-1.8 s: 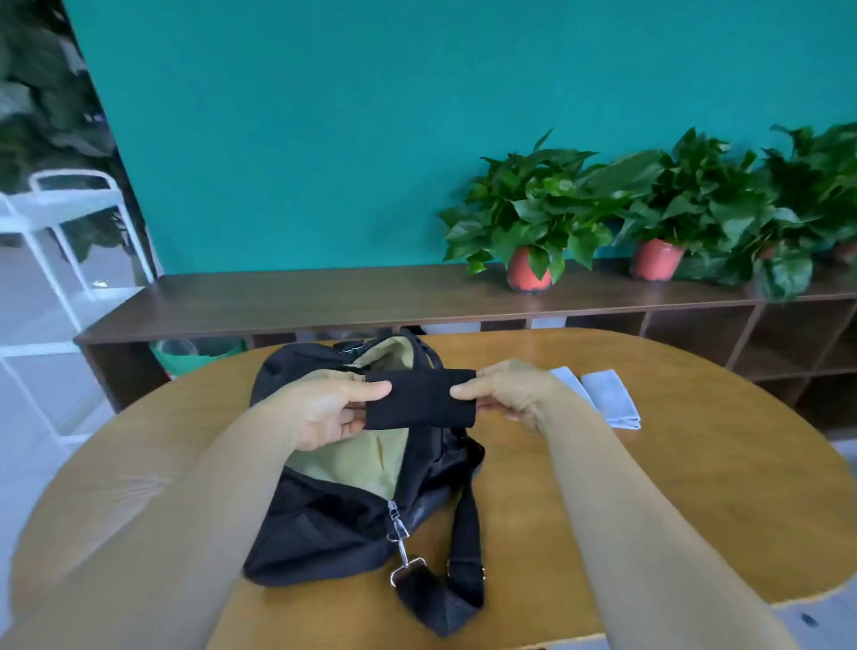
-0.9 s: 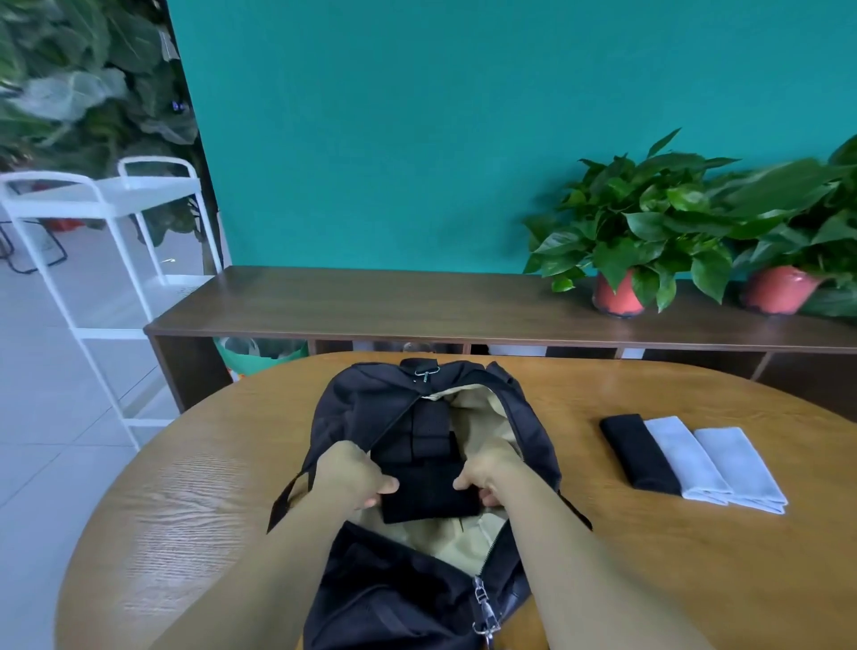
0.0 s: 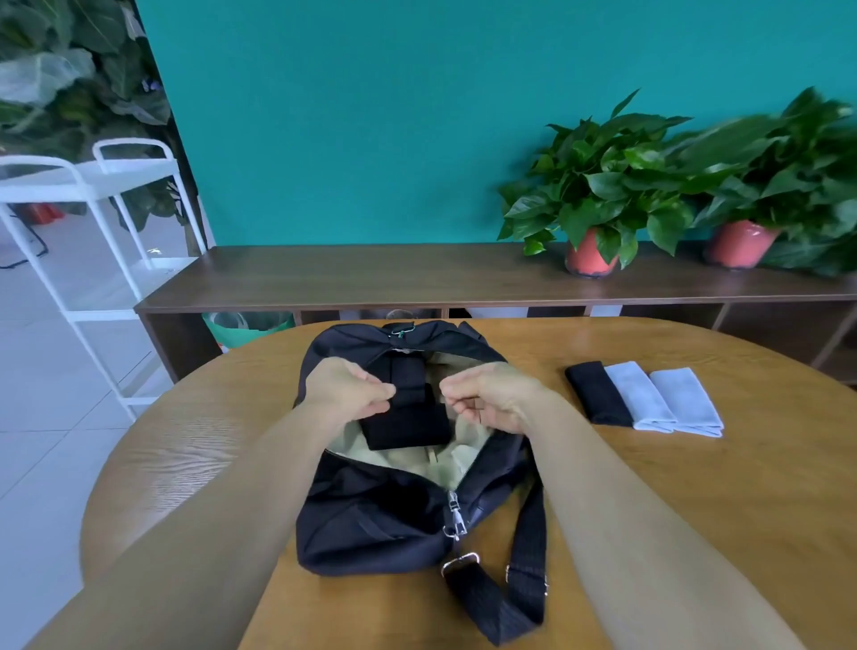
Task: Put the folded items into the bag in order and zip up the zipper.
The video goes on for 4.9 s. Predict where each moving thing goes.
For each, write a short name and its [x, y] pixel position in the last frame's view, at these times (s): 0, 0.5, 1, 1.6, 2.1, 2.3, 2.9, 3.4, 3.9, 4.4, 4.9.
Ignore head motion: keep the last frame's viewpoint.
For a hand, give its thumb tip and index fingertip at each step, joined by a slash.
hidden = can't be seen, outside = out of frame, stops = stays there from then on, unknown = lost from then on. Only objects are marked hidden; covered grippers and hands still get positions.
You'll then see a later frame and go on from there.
folded black cloth: [597, 393] [597, 393] [593, 382] [612, 459] [610, 458] [615, 458] [503, 403] [403, 440] [404, 442] [392, 446] [388, 447]
left hand: [390, 393]/[380, 391] [581, 397]/[568, 398] [566, 405]/[556, 392] [581, 437]/[565, 420] [579, 451]/[565, 453] [587, 448]/[572, 441] [472, 399]/[456, 383] [376, 433]/[359, 423] [380, 451]/[354, 446] [345, 453]/[323, 440] [350, 455]/[341, 451]
right hand: [443, 399]/[438, 395] [625, 433]/[622, 433] [598, 407]/[593, 408] [671, 468]/[638, 454] [642, 460]/[653, 468] [650, 461]/[658, 462] [538, 396]/[552, 382] [454, 418]/[454, 408] [439, 437]/[451, 420] [403, 448]/[392, 423] [403, 458]/[386, 438]

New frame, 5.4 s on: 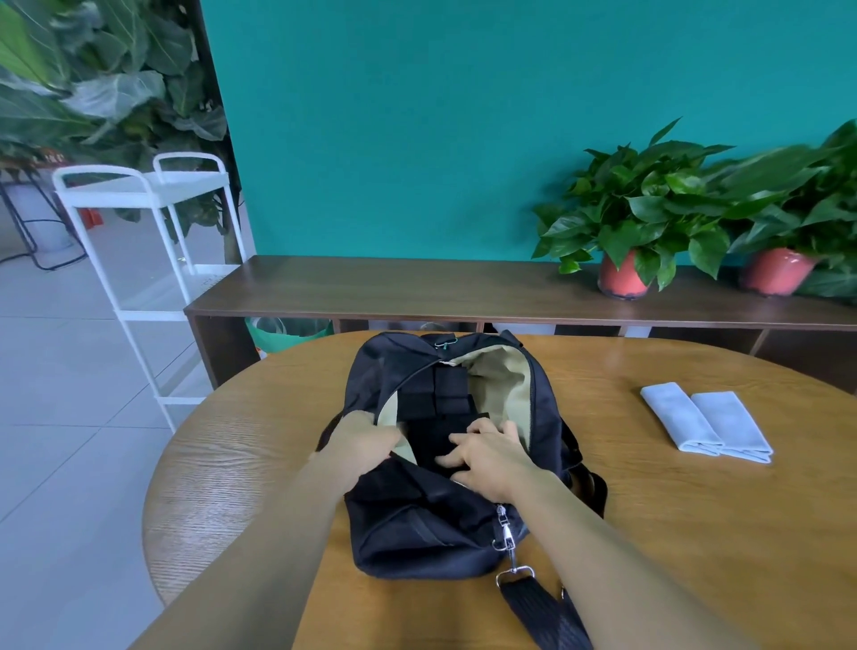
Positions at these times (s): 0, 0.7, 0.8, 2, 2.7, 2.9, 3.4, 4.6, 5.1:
folded black cloth: [433, 444] [475, 444] [467, 445] [468, 462] stops
folded white cloth: [682, 417] [682, 417] [682, 417] [680, 413] [644, 423] [648, 460] [678, 486] [498, 394] [451, 416]
left hand: [392, 435]/[392, 441] [459, 460]/[490, 441] [454, 472]/[486, 445] [668, 433]/[671, 393] [631, 438]/[632, 407] [635, 444]/[632, 415] [665, 463]/[642, 469] [471, 384]/[455, 381] [419, 395]/[410, 382]
right hand: [449, 467]/[430, 454] [518, 449]/[505, 455] [523, 450]/[500, 453] [718, 438]/[718, 439] [683, 442]/[681, 416] [716, 469]/[673, 434] [744, 482]/[753, 497] [544, 379]/[563, 386] [502, 394]/[499, 384]

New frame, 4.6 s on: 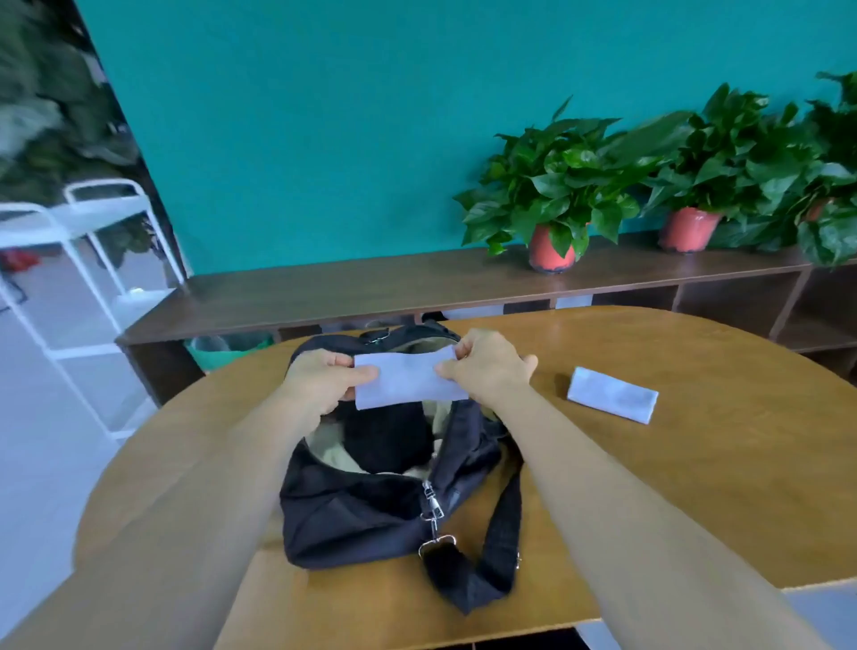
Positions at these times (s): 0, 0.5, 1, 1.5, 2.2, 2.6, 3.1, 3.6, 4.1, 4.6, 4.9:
folded white cloth: [408, 378] [377, 404] [380, 411] [378, 411] stops
folded white cloth: [612, 395] [612, 395] [612, 395] [612, 395] [612, 395] [612, 393] [603, 400] [617, 367] [426, 344] [382, 414] [388, 430]
left hand: [374, 372]/[355, 371] [340, 391]/[331, 380] [337, 394]/[331, 383] [331, 390]/[360, 373] [580, 376]/[583, 359] [585, 379]/[580, 373] [580, 388]/[562, 388] [599, 355]/[577, 353] [401, 341]/[383, 343] [349, 418]/[326, 418] [361, 438]/[331, 439]
right hand: [443, 358]/[458, 361] [419, 378]/[419, 369] [414, 382]/[424, 371] [411, 382]/[391, 382] [654, 407]/[635, 416] [654, 394]/[657, 413] [643, 402]/[644, 404] [639, 369]/[645, 376] [456, 338]/[464, 336] [411, 402]/[427, 394] [394, 431]/[420, 410]

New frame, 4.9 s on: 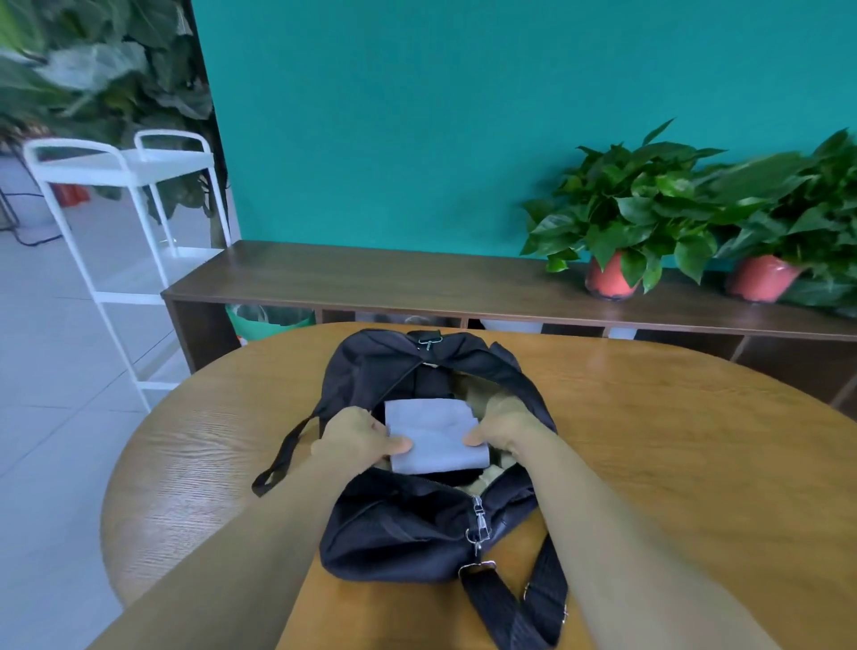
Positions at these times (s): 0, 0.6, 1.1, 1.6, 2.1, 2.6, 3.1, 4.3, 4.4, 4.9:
black duffel bag: [428, 462] [428, 462] [428, 462] [431, 459] [430, 453] [429, 457] [429, 459] [439, 461] [454, 460] [490, 434]
folded white cloth: [439, 444] [437, 450] [427, 446] [427, 446] [438, 428] [447, 446] [451, 451] [532, 376] stops
left hand: [411, 447]/[381, 443] [419, 457]/[428, 449] [388, 442]/[391, 434] [359, 438]/[367, 405] [388, 409]/[399, 377] [425, 388]/[417, 353] [466, 453]/[463, 424] [397, 396]/[440, 372] [409, 385]/[448, 366] [438, 334]/[451, 347]
right hand: [447, 446]/[470, 426] [459, 451]/[454, 429] [434, 440]/[422, 408] [431, 457]/[417, 424] [415, 456]/[404, 422] [499, 398]/[489, 382] [509, 354]/[513, 382] [529, 497]/[526, 490] [561, 490]/[551, 477] [627, 417]/[614, 410]

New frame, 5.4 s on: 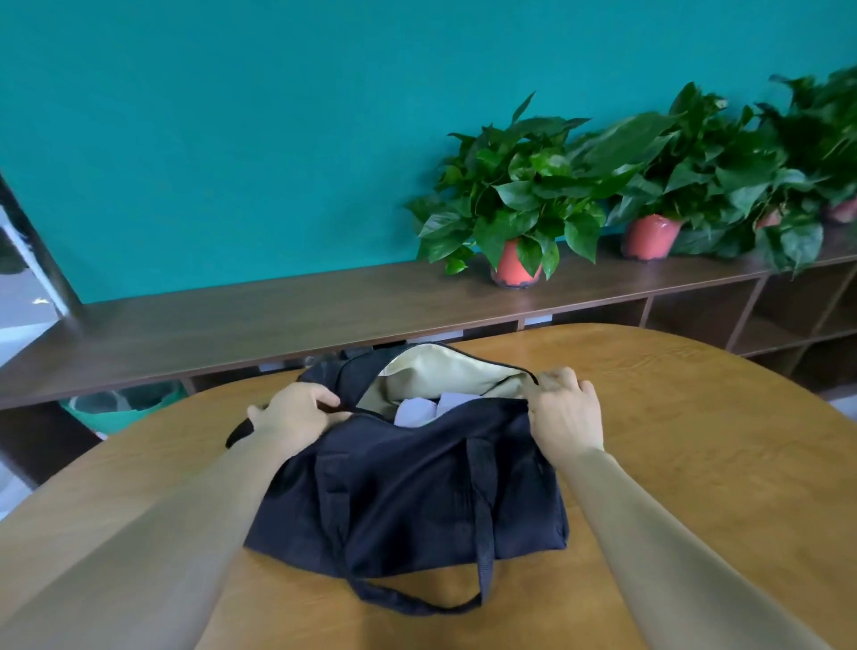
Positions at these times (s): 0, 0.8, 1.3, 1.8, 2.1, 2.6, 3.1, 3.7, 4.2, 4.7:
black duffel bag: [408, 462] [405, 468] [400, 495] [402, 491] [382, 492] [368, 477] [373, 479] [378, 487] [403, 490] [386, 510]
left hand: [328, 407]/[340, 405] [269, 385]/[270, 382] [243, 430]/[220, 457] [322, 412]/[305, 371] [500, 380]/[501, 360] [522, 397]/[521, 393] [531, 385]/[527, 377] [459, 373]/[473, 387] [309, 392]/[320, 407] [299, 397]/[314, 413]
right hand: [546, 416]/[536, 398] [553, 400]/[537, 396] [546, 405]/[530, 394] [563, 420]/[551, 388] [560, 415]/[545, 392] [557, 408]/[538, 378] [541, 399]/[517, 382] [555, 402]/[538, 393] [569, 415]/[542, 404] [382, 416]/[374, 388]

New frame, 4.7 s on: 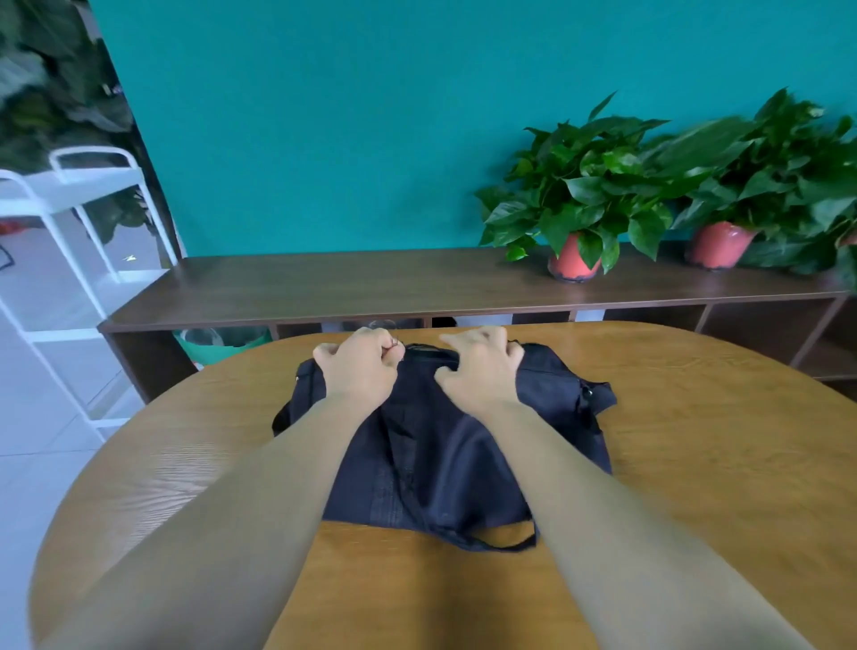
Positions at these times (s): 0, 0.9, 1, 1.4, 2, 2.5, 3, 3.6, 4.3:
black duffel bag: [442, 442] [448, 438] [450, 438] [452, 405] [437, 270] [376, 156] [366, 142] [376, 219] [378, 227]
left hand: [380, 341]/[391, 356] [383, 389]/[403, 348] [380, 377]/[397, 360] [378, 315]/[380, 320] [357, 200]/[361, 206] [292, 91]/[297, 96] [301, 97]/[304, 99] [321, 181]/[323, 182] [358, 194]/[343, 184]
right hand: [446, 366]/[441, 343] [517, 388]/[514, 344] [521, 387]/[514, 352] [522, 326]/[521, 323] [510, 204]/[509, 207] [441, 92]/[443, 94] [422, 97]/[423, 97] [426, 184]/[424, 178] [409, 192]/[415, 184]

